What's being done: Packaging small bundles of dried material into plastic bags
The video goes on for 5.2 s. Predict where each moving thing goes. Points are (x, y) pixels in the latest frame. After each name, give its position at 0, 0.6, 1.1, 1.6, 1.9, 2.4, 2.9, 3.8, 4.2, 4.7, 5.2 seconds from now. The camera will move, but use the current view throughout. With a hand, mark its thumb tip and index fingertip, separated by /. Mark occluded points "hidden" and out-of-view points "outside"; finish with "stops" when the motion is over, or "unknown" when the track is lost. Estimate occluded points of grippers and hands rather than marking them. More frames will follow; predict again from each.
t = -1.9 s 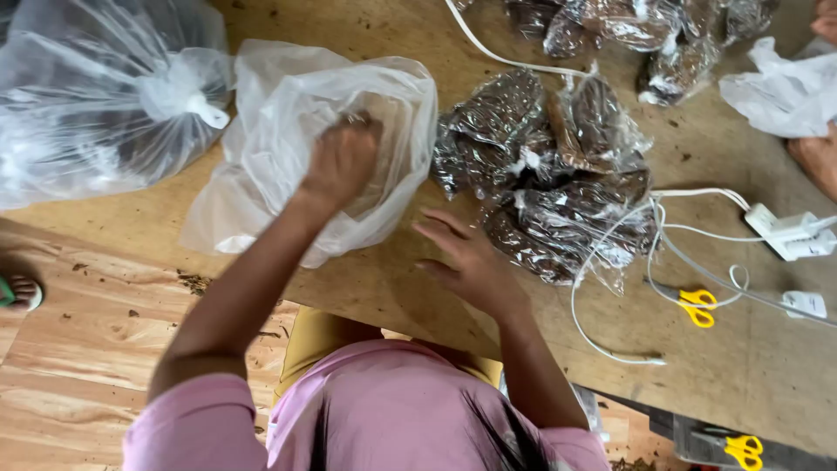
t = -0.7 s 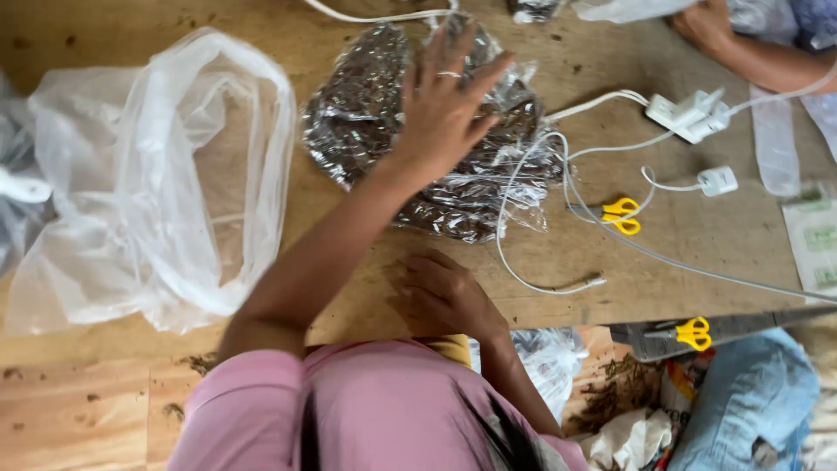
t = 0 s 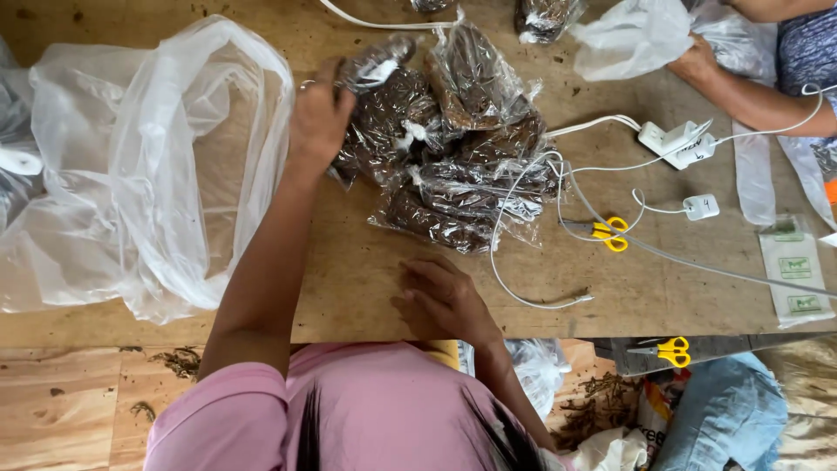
knotted clear packet of dried brown material: (373, 67) (412, 195) (403, 221) (401, 241) (419, 247) (414, 255) (413, 260) (417, 253) (413, 251) (417, 235) (422, 238)
left hand: (345, 91)/(340, 60) (407, 265)/(377, 214) (387, 298)/(384, 247) (407, 211)/(417, 199) (436, 240)/(441, 214) (407, 270)/(399, 248) (407, 251)/(401, 239) (433, 239)/(433, 203) (425, 237)/(434, 220) (421, 221)/(418, 202) (433, 243)/(433, 216)
right hand: (408, 291)/(405, 264) (437, 176)/(446, 163) (437, 181)/(441, 163) (427, 229)/(433, 208) (432, 234)/(439, 220) (419, 256)/(412, 234) (431, 217)/(426, 211) (461, 203)/(456, 196) (451, 210)/(448, 211) (431, 222)/(437, 205) (450, 226)/(448, 226)

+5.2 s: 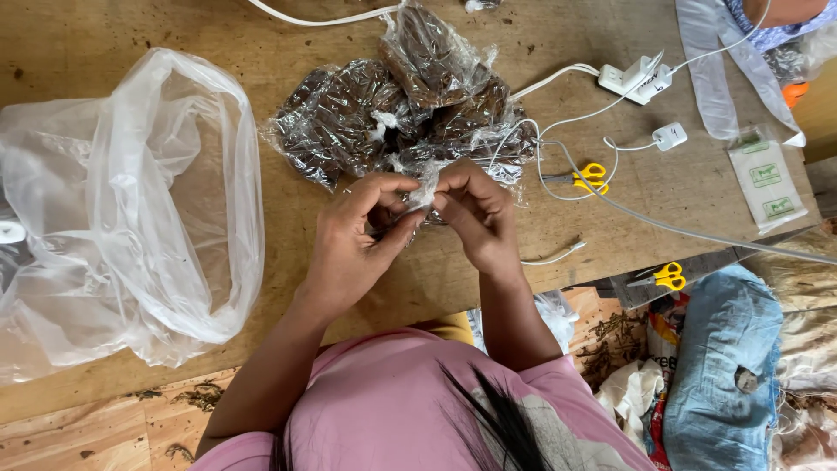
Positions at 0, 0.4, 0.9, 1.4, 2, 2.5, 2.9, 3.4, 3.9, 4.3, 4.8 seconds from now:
knotted clear packet of dried brown material: (409, 212) (408, 214) (410, 224) (406, 234) (411, 235) (401, 234) (402, 237) (397, 232) (407, 232) (409, 233) (363, 177)
left hand: (420, 214)/(415, 187) (415, 208)/(404, 191) (421, 212)/(416, 201) (408, 194)/(403, 188) (394, 200)/(395, 183) (389, 201)/(388, 188) (389, 205)/(386, 195) (391, 211)/(391, 203) (389, 198)/(386, 189) (418, 224)/(415, 201) (269, 123)/(272, 130)
right hand: (433, 195)/(431, 195) (423, 196)/(427, 194) (443, 188)/(437, 197) (417, 214)/(423, 177) (409, 208)/(434, 182) (403, 205)/(399, 188) (410, 195)/(402, 192) (424, 203)/(422, 205) (409, 193)/(404, 184) (457, 148)/(463, 143) (434, 162)/(423, 161)

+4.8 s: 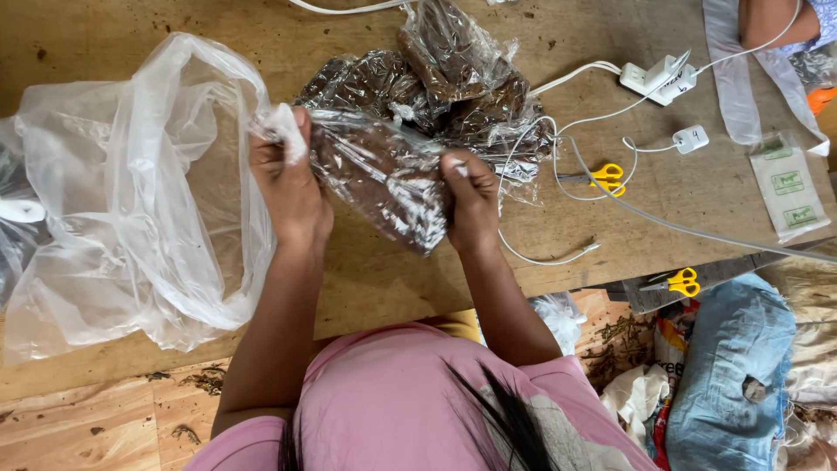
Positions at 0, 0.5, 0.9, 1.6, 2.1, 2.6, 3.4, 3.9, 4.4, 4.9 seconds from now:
knotted clear packet of dried brown material: (379, 173) (333, 140) (341, 138) (349, 130) (384, 172) (373, 169) (367, 177) (334, 238) (363, 253) (362, 263)
left hand: (289, 116)/(291, 123) (238, 109)/(249, 103) (235, 134)/(244, 103) (289, 137)/(255, 108) (336, 169)/(287, 117) (348, 159)/(309, 115) (285, 132)/(295, 120) (363, 187)/(352, 183) (394, 220)/(386, 201) (413, 235)/(389, 222)
right hand: (451, 160)/(440, 159) (485, 136)/(475, 122) (439, 162)/(443, 169) (450, 169)/(455, 177) (403, 204)/(442, 173) (409, 197)/(432, 182) (430, 191)/(439, 172) (407, 225)/(407, 240) (524, 133)/(453, 90) (389, 202)/(379, 172)

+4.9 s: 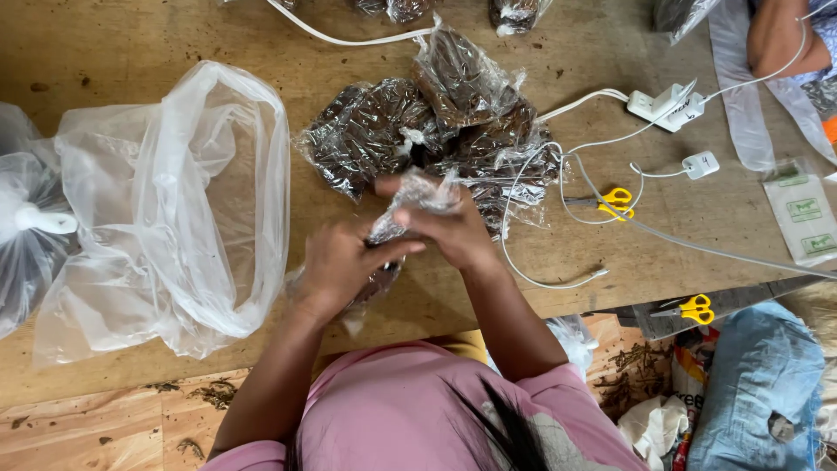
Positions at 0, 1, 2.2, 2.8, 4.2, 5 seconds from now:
knotted clear packet of dried brown material: (366, 275) (351, 312) (392, 290) (385, 237) (401, 236) (362, 229)
left hand: (416, 249)/(394, 236) (388, 267)/(386, 262) (398, 193)/(410, 187) (381, 223)/(381, 209) (382, 258)/(376, 241) (355, 225)/(349, 229)
right hand: (393, 216)/(385, 188) (424, 286)/(398, 269) (408, 202)/(396, 206) (391, 224)/(381, 213) (392, 229)/(390, 219) (367, 237)/(372, 233)

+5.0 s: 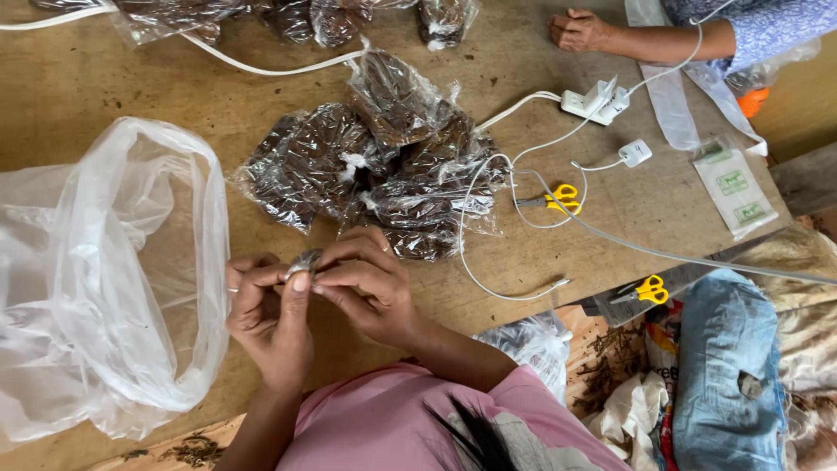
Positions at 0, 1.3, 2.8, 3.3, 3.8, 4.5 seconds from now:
large open translucent plastic bag: (115, 281) (115, 281) (115, 281) hidden hidden (161, 278)
knotted clear packet of dried brown material: (307, 277) (307, 340) (184, 302) hidden hidden (120, 286)
left hand: (300, 274)/(295, 278) (336, 269)/(323, 240) (181, 226)/(190, 213) unknown
right hand: (313, 286)/(317, 282) (347, 236)/(353, 220) (312, 326)/(303, 319) (307, 321)/(303, 286) (310, 329)/(310, 293) (318, 330)/(309, 295)

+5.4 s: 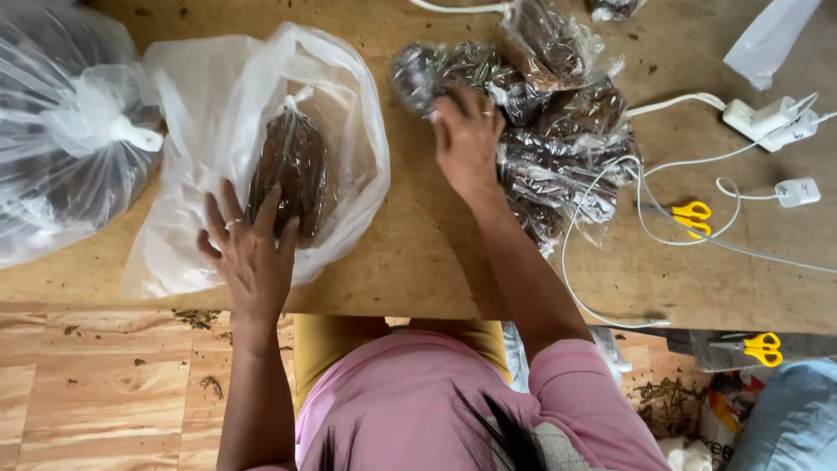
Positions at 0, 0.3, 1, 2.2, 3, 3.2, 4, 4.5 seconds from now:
large open translucent plastic bag: (268, 164) (272, 151) (258, 154) (246, 168) (246, 168) (246, 168) (246, 168) (243, 155)
clear packet of dried brown material: (438, 75) (440, 54) hidden hidden hidden hidden hidden hidden
oval clear packet of dried brown material: (459, 113) (459, 113) (459, 113) (402, 131) (409, 224) (365, 235) (292, 225) (269, 169)
oblong clear packet of dried brown material: (530, 220) (530, 220) (530, 220) (493, 186) (479, 213) (472, 211) (480, 222) (480, 222)
left hand: (294, 221)/(274, 187) (252, 190)/(219, 143) (267, 188)/(217, 125) (425, 220)/(427, 163) (397, 217)/(413, 192) (339, 213)/(357, 177) (264, 227)/(265, 172) (211, 214)/(216, 173)
right hand: (443, 121)/(435, 106) (501, 64)/(491, 66) (294, 235)/(261, 198) (489, 245)/(487, 199) (460, 229)/(481, 185) (456, 226)/(480, 182) (283, 194)/(280, 137) (269, 155)/(278, 96)

